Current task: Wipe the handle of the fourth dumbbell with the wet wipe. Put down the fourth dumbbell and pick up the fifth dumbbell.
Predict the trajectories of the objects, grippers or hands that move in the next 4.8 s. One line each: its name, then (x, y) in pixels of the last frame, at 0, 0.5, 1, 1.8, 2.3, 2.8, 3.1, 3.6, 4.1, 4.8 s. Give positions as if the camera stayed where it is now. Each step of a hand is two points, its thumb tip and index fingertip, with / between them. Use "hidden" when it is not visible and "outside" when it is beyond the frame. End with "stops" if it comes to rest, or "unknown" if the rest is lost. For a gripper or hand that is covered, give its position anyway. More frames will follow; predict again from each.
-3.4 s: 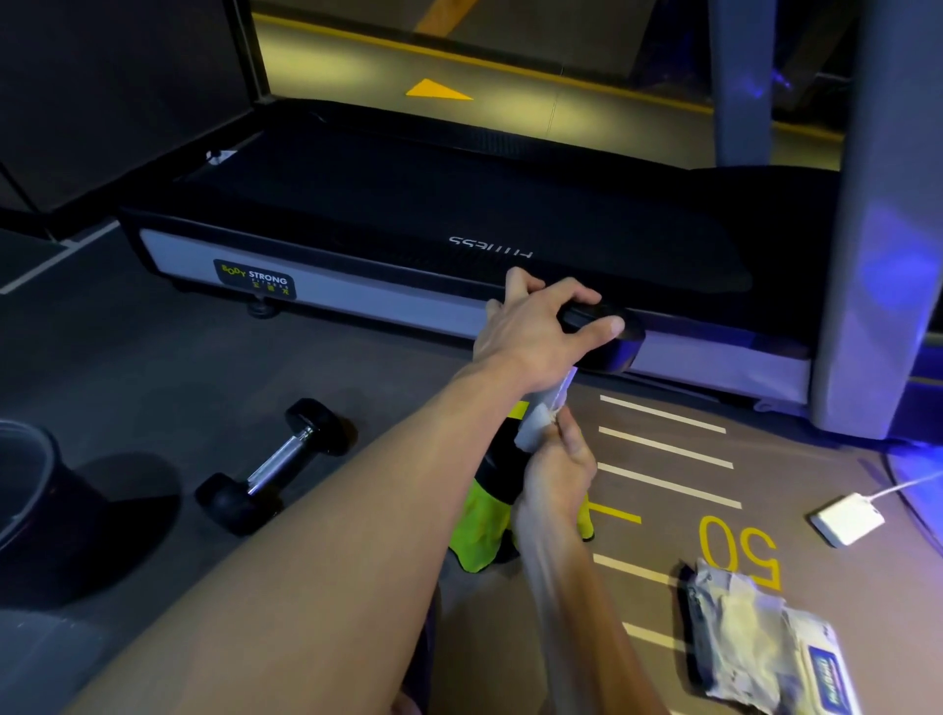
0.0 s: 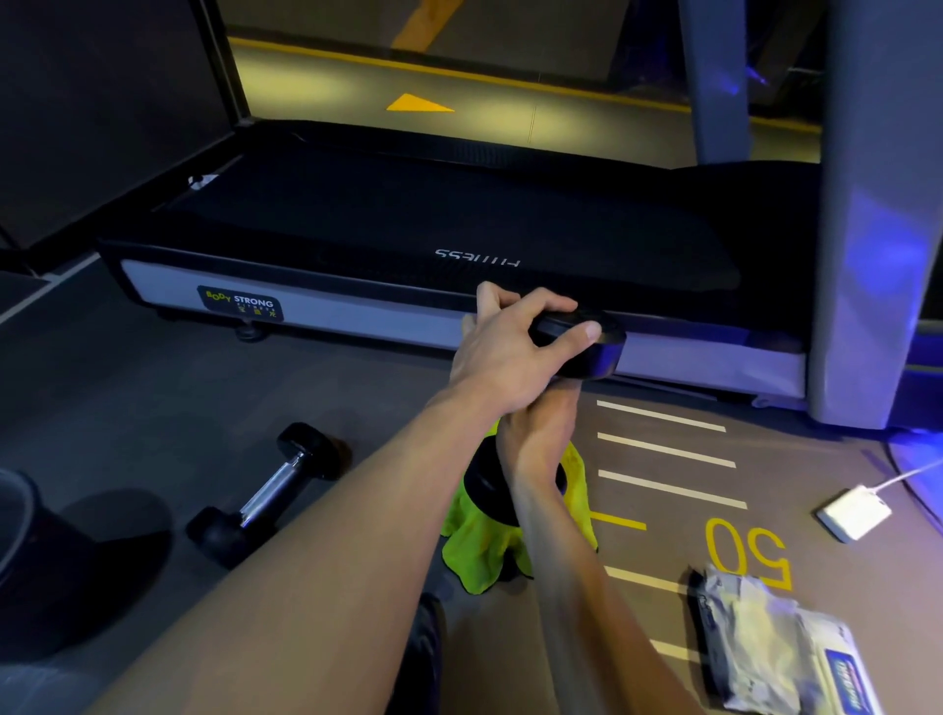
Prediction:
black round dumbbell with chrome handle: (542, 413) (535, 398) (535, 394) (531, 398) (533, 408) (543, 410) (538, 415) (524, 426) (494, 427) (272, 534)
white wet wipe: hidden hidden (536, 393) (532, 405) (526, 450) (528, 424) (521, 436) (522, 452) (521, 456) (401, 543)
left hand: (594, 324)/(577, 305) (580, 312)/(567, 298) (579, 313)/(564, 299) (574, 310)/(561, 296) (586, 320)/(571, 302) (592, 325)/(579, 306) (562, 372)/(503, 289) (532, 406)/(536, 405) (495, 406)/(505, 399) (232, 522)/(249, 548)

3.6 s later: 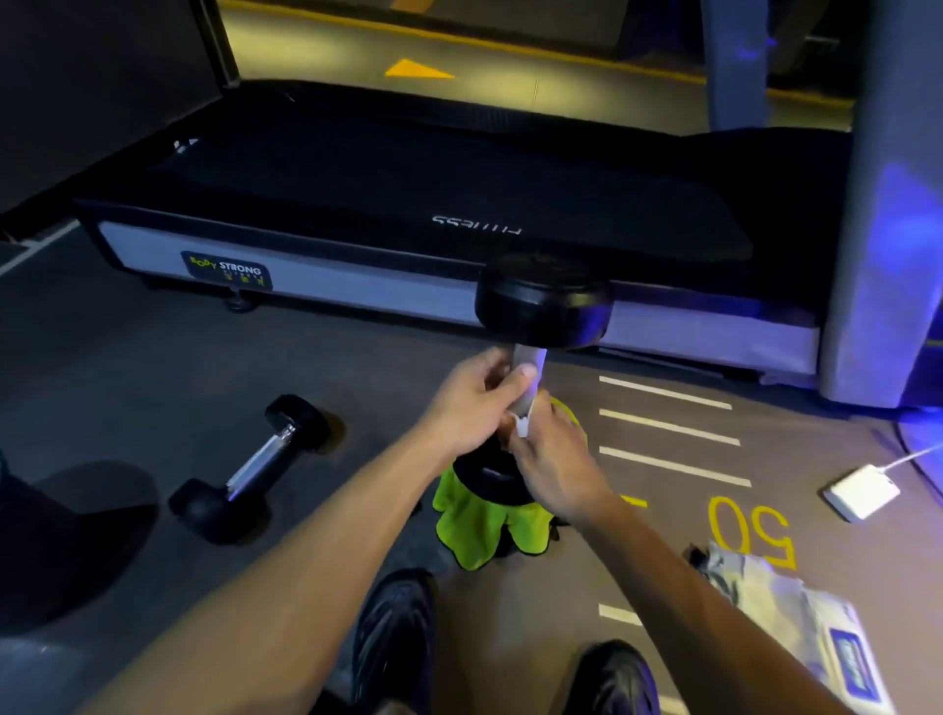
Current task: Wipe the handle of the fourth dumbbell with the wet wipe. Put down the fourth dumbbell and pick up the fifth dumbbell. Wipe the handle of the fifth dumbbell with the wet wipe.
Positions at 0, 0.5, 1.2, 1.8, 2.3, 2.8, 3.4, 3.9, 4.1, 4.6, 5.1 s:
black round dumbbell with chrome handle: (525, 383) (491, 388) (244, 505) hidden hidden (197, 571) (197, 571) (197, 571) hidden hidden hidden
black round dumbbell with chrome handle: (258, 463) (258, 463) (258, 463) (258, 463) (258, 463) (258, 463) (267, 461) (312, 421) (402, 375) (561, 392) (558, 391)
white wet wipe: (522, 422) (520, 425) (389, 517) (372, 540) (359, 522) (382, 481) (378, 455) (466, 413) (529, 410) (633, 434) (575, 450)
left hand: (533, 370)/(537, 371) (492, 371)/(503, 364) (208, 493)/(227, 521) unknown
right hand: (500, 418)/(519, 410) (499, 416)/(504, 429) (387, 512)/(374, 530) (362, 534)/(348, 552) (353, 508)/(338, 516) (378, 467)/(362, 478) (373, 448)/(360, 450) (453, 413)/(440, 410) (534, 404)/(507, 394) (628, 440)/(618, 426) (573, 447)/(550, 420)

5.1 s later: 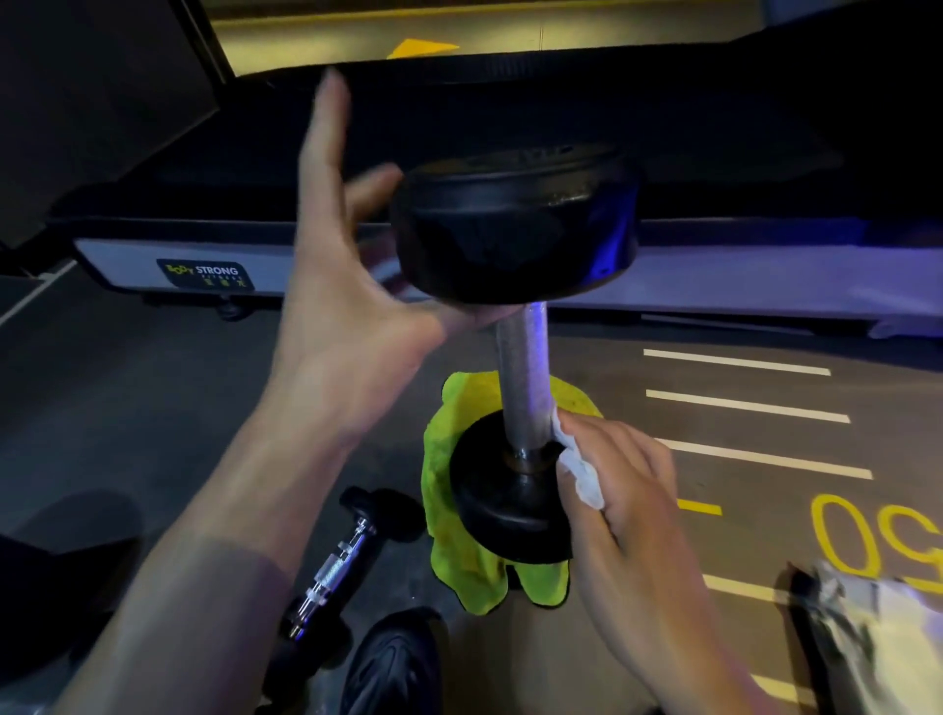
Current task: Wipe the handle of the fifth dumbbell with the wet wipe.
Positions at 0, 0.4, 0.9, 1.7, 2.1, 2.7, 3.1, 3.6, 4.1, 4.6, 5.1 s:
black round dumbbell with chrome handle: (523, 369) (516, 353) (510, 348) (434, 365) (441, 359) (461, 358) (458, 345) (448, 350) (450, 351) (451, 341) (449, 341)
white wet wipe: (578, 461) (587, 441) (570, 450) (501, 451) (493, 452) (508, 451) (533, 457) (535, 360) (526, 302) (500, 305) (487, 351)
left hand: (525, 319)/(360, 108) (520, 265)/(507, 135) (521, 222)/(523, 141) (460, 222)/(464, 133) (473, 222)/(481, 133) (510, 220)/(521, 129) (501, 211)/(511, 118) (488, 206)/(498, 119) stops
right hand: (570, 458)/(536, 415) (570, 446)/(537, 416) (586, 473)/(555, 452) (545, 461)/(517, 480) (536, 464)/(502, 484) (536, 464)/(504, 466) (510, 464)/(464, 457) (533, 372)/(475, 363) (489, 287)/(509, 294) (496, 331)/(522, 313) (491, 345)/(513, 349)

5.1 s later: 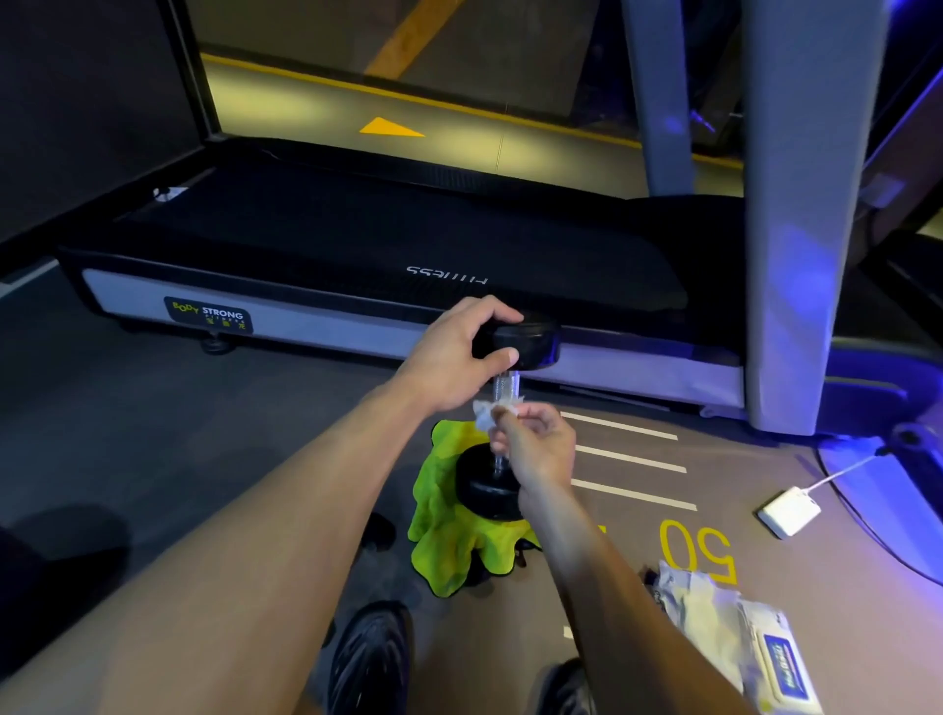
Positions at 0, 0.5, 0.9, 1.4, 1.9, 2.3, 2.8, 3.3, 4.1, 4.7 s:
black round dumbbell with chrome handle: (505, 413) (500, 416) (491, 419) (490, 420) (492, 422) (496, 427) (498, 425) (498, 426) (497, 434) (498, 436)
white wet wipe: (495, 413) (506, 396) (491, 396) (488, 444) (481, 465) (500, 433) (499, 413) (497, 463) (501, 439) (497, 464)
left hand: (512, 352)/(520, 320) (506, 356)/(513, 324) (486, 359)/(490, 329) (499, 366)/(485, 336) (501, 372)/(486, 341) (510, 380)/(498, 344) (511, 376)/(500, 341) (510, 377)/(503, 339) (518, 385)/(509, 341) (516, 386)/(514, 346)
right hand: (496, 410)/(509, 413) (515, 383)/(519, 378) (501, 385)/(498, 381) (488, 442)/(496, 446) (495, 466)/(500, 464) (517, 427)/(516, 425) (519, 407)/(506, 412) (514, 458)/(493, 473) (498, 427)/(482, 416) (507, 459)/(483, 449)

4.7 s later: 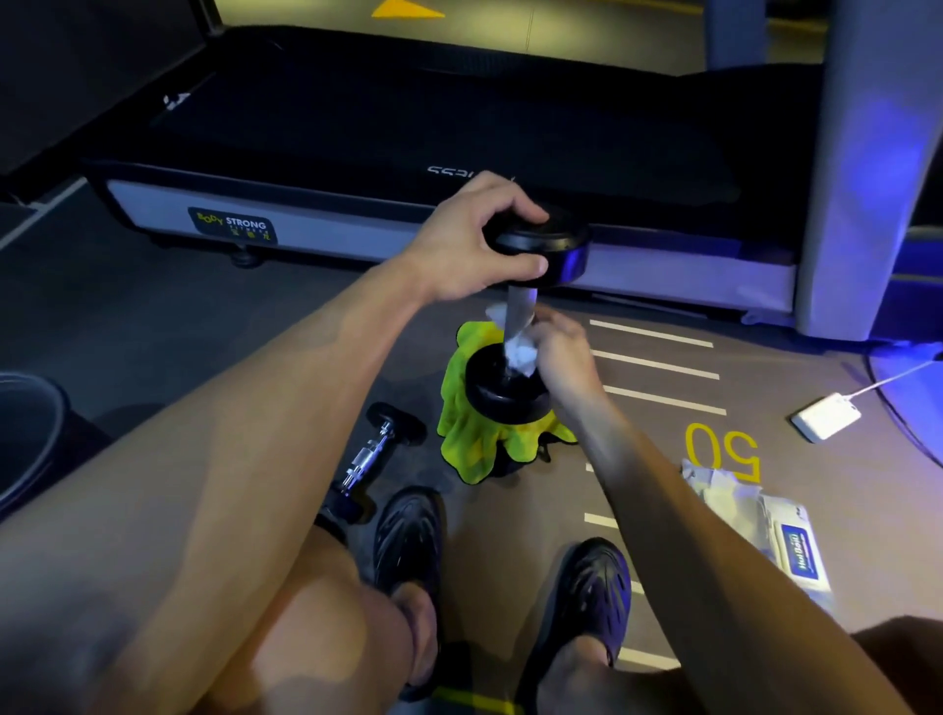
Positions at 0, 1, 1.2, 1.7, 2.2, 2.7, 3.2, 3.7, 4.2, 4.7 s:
black round dumbbell with chrome handle: (519, 320) (517, 319) (516, 319) (511, 314) (505, 312) (508, 311) (511, 311) (512, 311) (506, 308) (502, 309)
white wet wipe: (519, 352) (517, 302) (526, 331) (510, 358) (495, 358) (491, 306) (552, 330) (520, 345) (504, 309) (506, 356)
left hand: (538, 265)/(537, 224) (535, 261)/(538, 218) (531, 262)/(535, 220) (522, 254)/(534, 221) (543, 254)/(517, 217) (547, 256)/(525, 218) (549, 254)/(529, 216) (552, 250)/(531, 214) (546, 248)/(522, 213) (540, 247)/(514, 214)
right hand: (528, 347)/(504, 337) (540, 291)/(518, 288) (539, 317)/(522, 339) (522, 358)/(509, 359) (490, 367)/(503, 364) (489, 313)/(497, 321) (546, 325)/(549, 359) (502, 345)/(513, 341) (510, 297)/(519, 299) (509, 352)/(519, 364)

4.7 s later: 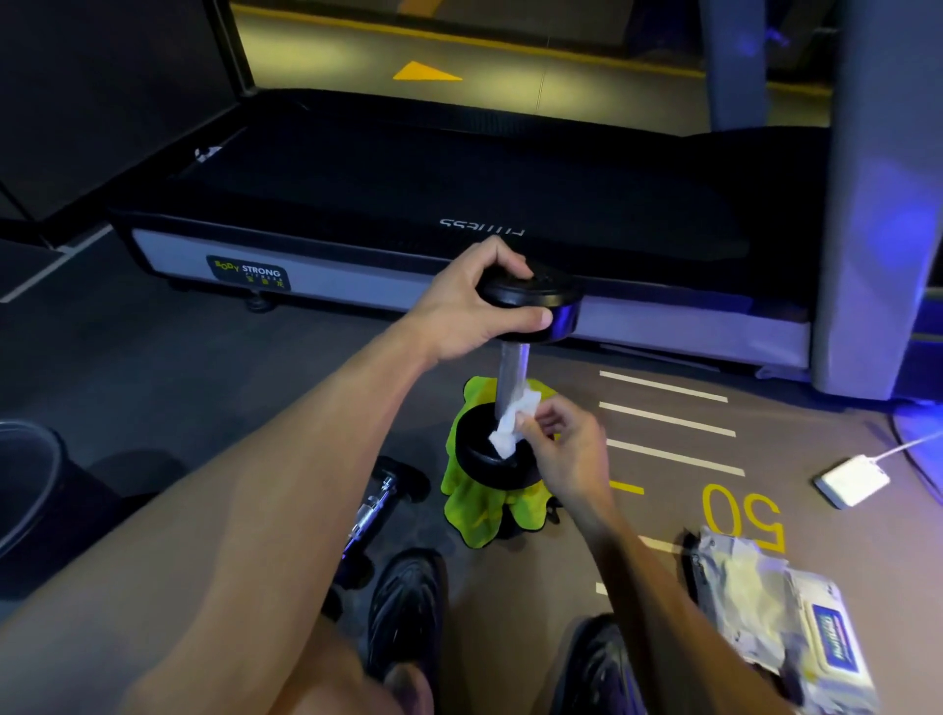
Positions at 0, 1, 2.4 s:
white wet wipe: (514, 422) (497, 404) (491, 394)
left hand: (551, 319)/(524, 284) (529, 314)/(512, 284) (544, 318)/(529, 285)
right hand: (518, 418)/(528, 431) (487, 421)/(494, 419) (526, 357)/(495, 360)

